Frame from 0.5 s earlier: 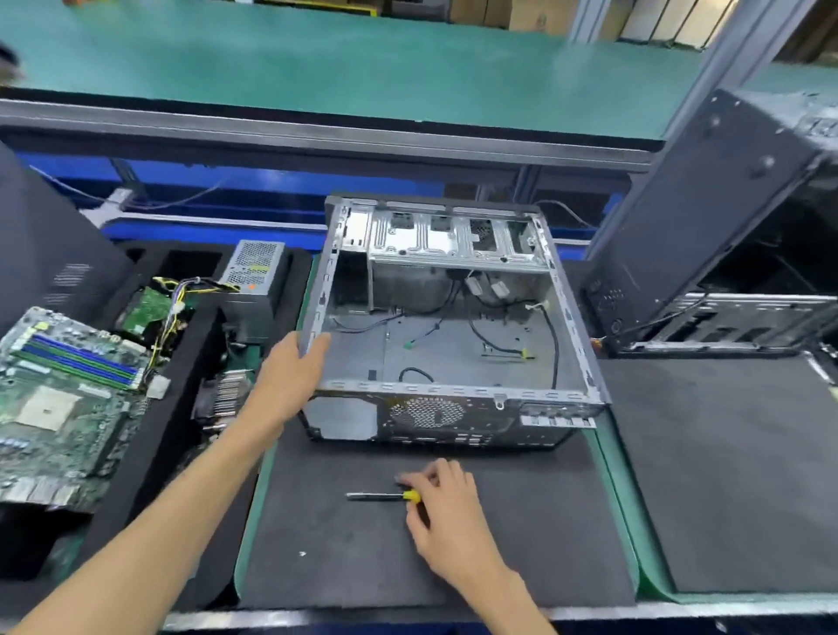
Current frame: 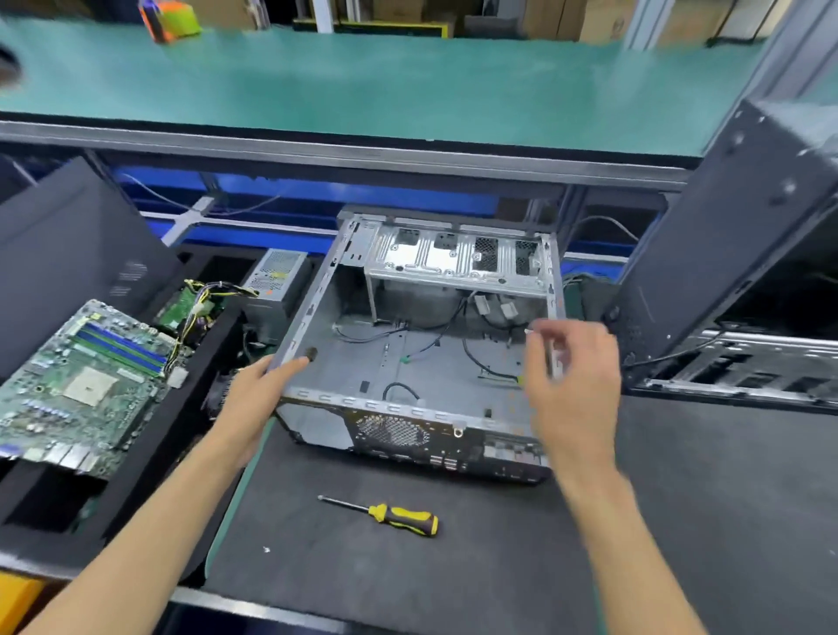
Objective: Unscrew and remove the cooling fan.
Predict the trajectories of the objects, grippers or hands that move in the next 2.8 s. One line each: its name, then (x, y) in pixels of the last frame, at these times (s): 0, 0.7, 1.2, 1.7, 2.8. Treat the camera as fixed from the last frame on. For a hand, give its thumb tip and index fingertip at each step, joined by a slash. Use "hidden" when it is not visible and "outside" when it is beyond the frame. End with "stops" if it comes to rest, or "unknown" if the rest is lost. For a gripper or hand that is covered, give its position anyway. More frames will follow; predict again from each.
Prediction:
open computer case: (419, 343) (428, 248) (441, 207) (453, 220) (458, 242)
left hand: (310, 363)/(311, 361) (276, 240)/(277, 238) (336, 121)/(366, 89) (371, 179)/(418, 138) (299, 247)/(323, 268)
right hand: (538, 336)/(539, 326) (561, 336)/(563, 305) (437, 345)/(447, 350) (428, 327)/(418, 347) (570, 324)/(587, 317)

